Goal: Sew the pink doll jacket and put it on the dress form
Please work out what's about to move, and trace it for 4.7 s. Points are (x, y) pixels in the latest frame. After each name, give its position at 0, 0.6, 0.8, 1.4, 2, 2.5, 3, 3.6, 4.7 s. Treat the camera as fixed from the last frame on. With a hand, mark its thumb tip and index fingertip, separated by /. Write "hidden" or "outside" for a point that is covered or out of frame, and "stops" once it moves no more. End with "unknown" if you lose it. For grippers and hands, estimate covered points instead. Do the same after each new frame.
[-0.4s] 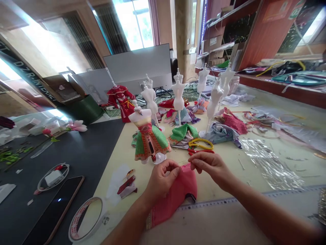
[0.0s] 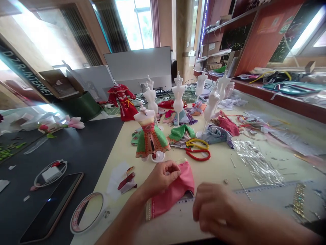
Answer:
pink doll jacket: (174, 191) (176, 191) (178, 189) (201, 194) (203, 196) (190, 189) (187, 188) (185, 188) (189, 191)
left hand: (182, 173)/(182, 175) (184, 176)/(186, 179) (182, 171)/(183, 174) (192, 192)/(194, 197) (192, 196)/(195, 201) (184, 176)/(187, 179) (185, 171)/(186, 172) (183, 173)/(184, 174) (184, 180)/(187, 181)
right hand: (200, 216)/(200, 229) (186, 166)/(180, 158) (195, 164)/(187, 160) (215, 183)/(208, 182) (195, 177)/(194, 181) (190, 168)/(191, 171) (190, 168)/(190, 171) (191, 169)/(189, 172) (192, 174)/(189, 176)

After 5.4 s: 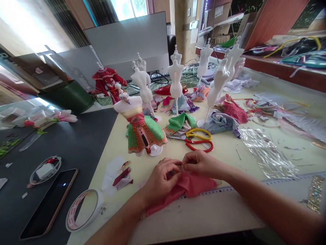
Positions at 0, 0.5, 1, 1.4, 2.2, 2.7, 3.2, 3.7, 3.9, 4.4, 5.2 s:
pink doll jacket: (183, 185) (183, 185) (180, 185) (179, 184) (178, 186) (177, 187) (178, 186) (177, 183) (175, 182) (171, 183) (171, 185)
left hand: (180, 173)/(183, 177) (180, 171)/(182, 175) (180, 170)/(181, 174) (180, 171)/(181, 175) (180, 171)/(180, 175) (181, 171)/(181, 175) (180, 172)/(181, 176) (177, 167)/(178, 172) (175, 165)/(176, 169) (174, 164)/(174, 169) (173, 166)/(174, 170)
right hand: (188, 168)/(186, 172) (187, 167)/(186, 171) (187, 163)/(186, 166) (185, 166)/(183, 168) (185, 166)/(184, 171) (186, 165)/(186, 168) (191, 162)/(189, 165) (184, 166)/(183, 169) (183, 164)/(182, 167) (182, 164)/(184, 168) (181, 166)/(180, 170)

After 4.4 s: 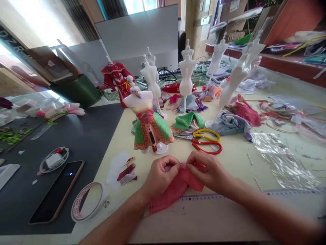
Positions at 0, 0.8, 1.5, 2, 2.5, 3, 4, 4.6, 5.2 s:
left hand: (180, 164)/(181, 169) (179, 166)/(180, 171) (178, 166)/(179, 172) (178, 166)/(179, 171) (179, 166)/(181, 170) (179, 166)/(181, 171) (178, 159)/(178, 163) stops
right hand: (189, 165)/(191, 169) (188, 167)/(188, 171) (189, 168)/(188, 172) (189, 168)/(188, 173) (188, 168)/(185, 171) (187, 170)/(183, 171) (185, 170)/(176, 165) (185, 168)/(180, 167) (186, 169)/(180, 168)

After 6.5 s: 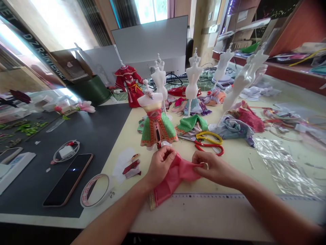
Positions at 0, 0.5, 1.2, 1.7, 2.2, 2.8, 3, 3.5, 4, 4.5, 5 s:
pink doll jacket: (177, 174) (185, 174) (187, 178) (181, 180) (175, 184) (198, 199) (194, 202) (198, 203) (201, 206) (198, 209) (195, 200)
left hand: (177, 152)/(175, 156) (173, 151)/(174, 150) (153, 183)/(155, 180) (148, 183)/(151, 179) (154, 196)/(153, 202) (155, 185)/(159, 182) (148, 189)/(153, 184) (154, 176)/(159, 173) (155, 175)/(157, 171) (160, 173)/(159, 176) (158, 169)/(158, 166)
right hand: (198, 168)/(196, 168) (205, 159)/(205, 162) (200, 156)/(200, 156) (192, 164)/(189, 162) (191, 173)/(191, 175) (209, 193)/(208, 191) (199, 179)/(198, 174) (194, 179)/(196, 182) (221, 216)/(216, 197) (220, 221)/(220, 226) (217, 210)/(209, 200)

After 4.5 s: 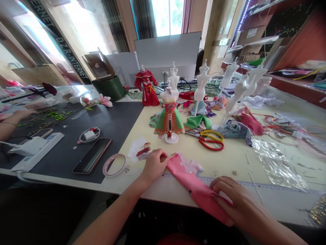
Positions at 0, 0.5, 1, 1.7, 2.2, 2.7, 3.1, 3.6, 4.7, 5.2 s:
pink doll jacket: (198, 187) (195, 181) (192, 187) (181, 184) (184, 179) (185, 178) (184, 180) (185, 180) (187, 175) (188, 175)
left hand: (168, 157)/(167, 159) (166, 154)/(166, 152) (170, 153)/(170, 156) (177, 147)/(180, 147) (182, 146)/(185, 147) (185, 147)/(187, 149) (186, 149)/(189, 148) (186, 148)/(188, 150) (189, 144)/(190, 145) (191, 146)/(190, 147)
right hand: (215, 192)/(215, 197) (213, 185)/(207, 179) (206, 196)/(202, 201) (187, 153)/(184, 143) (193, 149)/(188, 141) (195, 150)/(189, 142) (195, 150)/(189, 141) (195, 150)/(189, 142) (195, 147)/(194, 149) (192, 148)/(194, 150)

